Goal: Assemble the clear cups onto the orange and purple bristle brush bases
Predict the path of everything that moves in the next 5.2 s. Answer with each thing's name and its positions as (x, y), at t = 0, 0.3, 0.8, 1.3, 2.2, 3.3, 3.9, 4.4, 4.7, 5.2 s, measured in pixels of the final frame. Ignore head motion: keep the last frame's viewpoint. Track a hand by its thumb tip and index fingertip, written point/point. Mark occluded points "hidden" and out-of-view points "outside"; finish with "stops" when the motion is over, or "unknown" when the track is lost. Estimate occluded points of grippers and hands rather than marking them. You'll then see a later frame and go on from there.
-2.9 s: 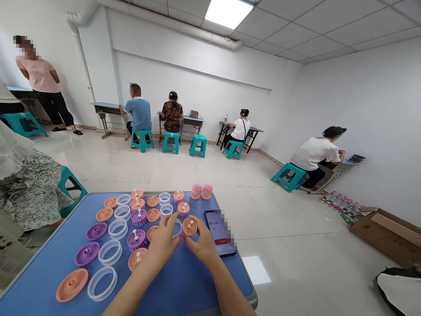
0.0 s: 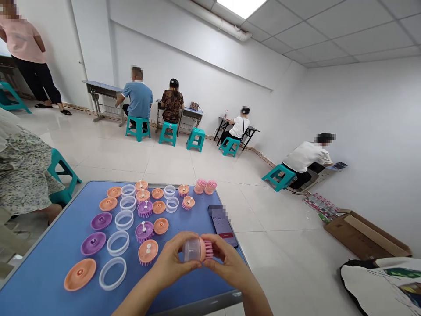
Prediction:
small orange brush base with pink bristles: (206, 249) (207, 252) (207, 254) (208, 256) (206, 256) (221, 253) (216, 257) (211, 259) (210, 260) (209, 263)
small clear cup: (192, 250) (194, 253) (196, 256) (196, 258) (195, 260) (208, 248) (204, 258) (199, 261) (198, 261) (197, 264)
small orange lid: (160, 226) (160, 226) (160, 226) (160, 226) (160, 226) (168, 228) (193, 260) (188, 264) (186, 266) (184, 267)
left hand: (199, 264)/(201, 240) (201, 268)/(204, 243) (202, 272)/(205, 246) (202, 273)/(205, 248) (203, 277)/(205, 252) (164, 231)/(168, 218) (189, 273)/(200, 246) (188, 278)/(196, 242) (186, 281)/(194, 242) (184, 282)/(194, 242)
right hand: (204, 259)/(199, 237) (210, 252)/(200, 243) (207, 255)/(200, 245) (212, 246)/(201, 244) (205, 259)/(200, 245) (221, 254)/(217, 241) (215, 266)/(211, 245) (210, 272)/(207, 247) (208, 273)/(204, 247) (206, 276)/(202, 249)

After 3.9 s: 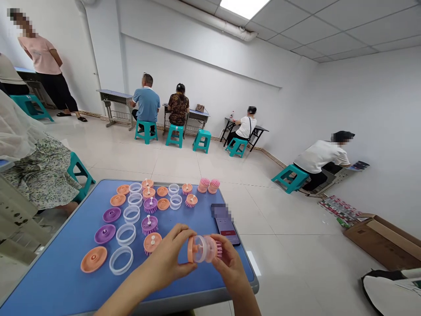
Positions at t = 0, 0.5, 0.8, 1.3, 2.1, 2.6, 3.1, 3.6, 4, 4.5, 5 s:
small orange brush base with pink bristles: (214, 248) (206, 250) (204, 250) (203, 254) (204, 255) (199, 259) (196, 258) (194, 253) (197, 252) (198, 251) (220, 191)
small clear cup: (203, 249) (195, 251) (193, 251) (192, 254) (192, 256) (188, 261) (185, 258) (181, 257) (185, 256) (187, 257) (215, 193)
small orange lid: (191, 249) (186, 253) (184, 254) (182, 256) (181, 257) (178, 263) (177, 260) (173, 258) (177, 258) (179, 262) (212, 195)
left hand: (189, 261)/(199, 238) (187, 266)/(195, 234) (185, 269)/(194, 234) (184, 270)/(193, 233) (183, 272)/(189, 239) (185, 284)/(191, 245) (183, 278)/(187, 240) (178, 267)/(183, 242) (179, 266)/(183, 242) (181, 267)/(185, 246) (171, 259)/(174, 240)
right hand: (212, 256)/(210, 238) (207, 261)/(206, 240) (206, 262)/(203, 239) (203, 264)/(201, 241) (202, 267)/(200, 243) (204, 269)/(201, 245) (196, 270)/(194, 247) (191, 265)/(189, 239) (192, 268)/(191, 238) (189, 255)/(188, 245) (215, 194)/(218, 187)

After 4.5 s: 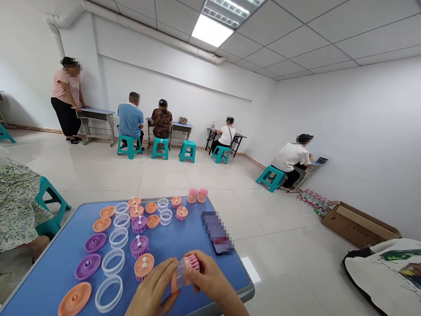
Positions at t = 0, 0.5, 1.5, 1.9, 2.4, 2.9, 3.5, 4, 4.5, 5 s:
small orange brush base with pink bristles: (192, 264) (209, 201) (205, 202) stops
small clear cup: (182, 273) (204, 203) stops
small orange lid: (174, 280) (202, 205) (203, 209) stops
large orange brush base with pink bristles: (144, 266) (144, 266) (144, 266) (144, 266) (143, 271) (145, 281) (155, 291) (152, 304) (154, 306) (149, 303)
large clear cup: (109, 293) (109, 293) (109, 293) (109, 293) (107, 299) (121, 300) (129, 307) (135, 314) outside (133, 310)
left hand: (177, 286)/(179, 262) (166, 279)/(168, 258) (133, 272)/(139, 264) (111, 306)/(111, 298) (112, 303)/(100, 284) (117, 310)/(115, 278) outside/(128, 291) outside/(136, 296) outside/(144, 303) (136, 299)/(142, 302)
right hand: (184, 271)/(182, 261) (205, 204)/(207, 196) (186, 233)/(182, 231) (159, 275)/(155, 258) (140, 291)/(145, 253) (147, 297)/(147, 261) (157, 312)/(153, 277) outside/(146, 293) outside/(147, 296) outside/(143, 291)

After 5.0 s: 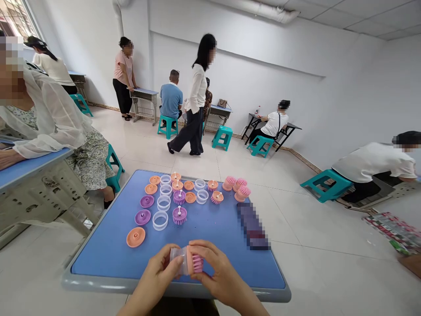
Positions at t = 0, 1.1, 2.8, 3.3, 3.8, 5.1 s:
large orange brush base with pink bristles: (193, 262) (199, 259) hidden hidden (202, 268) (204, 262)
large clear cup: (178, 261) hidden hidden hidden (189, 274) (192, 262)
large orange lid: (136, 237) (136, 237) (136, 237) (136, 237) (136, 237) (173, 262)
right hand: (194, 275)/(187, 250) (192, 260)/(189, 258) unknown

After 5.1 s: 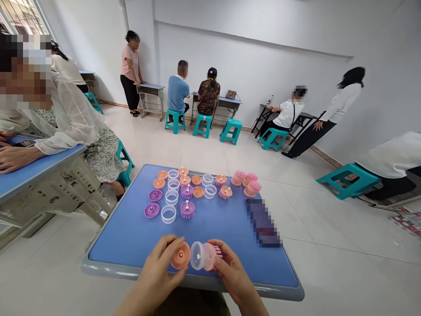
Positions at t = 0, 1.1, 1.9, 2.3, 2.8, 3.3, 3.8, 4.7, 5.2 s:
large orange brush base with pink bristles: (212, 256) (214, 262) (214, 262) (213, 264) (210, 263) (212, 263) (211, 265) (209, 265) (209, 268)
large clear cup: (199, 255) (200, 265) (201, 265) (201, 265) (197, 263) (200, 265) (199, 265) (197, 265) (196, 268)
large orange lid: (180, 255) (186, 269) (189, 267) (189, 267) (186, 264) (190, 267) (191, 263) (188, 263) (186, 265)
left hand: (178, 260)/(183, 239) (191, 285)/(193, 254) (195, 282)/(196, 249) (197, 281)/(196, 249) (198, 281)/(196, 252) (198, 283)/(197, 250) (197, 276)/(196, 249) (195, 280)/(195, 251) (196, 288)/(195, 251)
right hand: (215, 255)/(209, 245) (217, 272)/(210, 250) (217, 272)/(211, 249) (211, 276)/(207, 253) (207, 273)/(204, 252) (209, 256)/(203, 257) (206, 262)/(203, 257) (204, 272)/(202, 253) (206, 284)/(202, 260)

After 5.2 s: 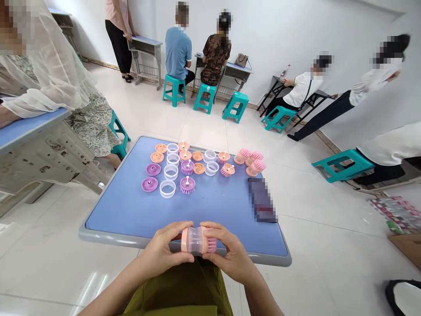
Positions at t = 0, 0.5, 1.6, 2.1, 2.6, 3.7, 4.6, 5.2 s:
left hand: (194, 258)/(194, 225) (193, 252)/(195, 225) (192, 254)/(195, 228) (192, 255)/(198, 229) (194, 255)/(196, 226) (193, 255)/(196, 230) (189, 244)/(193, 223) (191, 250)/(196, 224)
right hand: (204, 255)/(202, 234) (202, 254)/(201, 232) (201, 249)/(199, 229) (205, 238)/(198, 237) (206, 245)/(202, 229) (206, 238)/(197, 232) (210, 242)/(200, 219) (205, 238)/(198, 232)

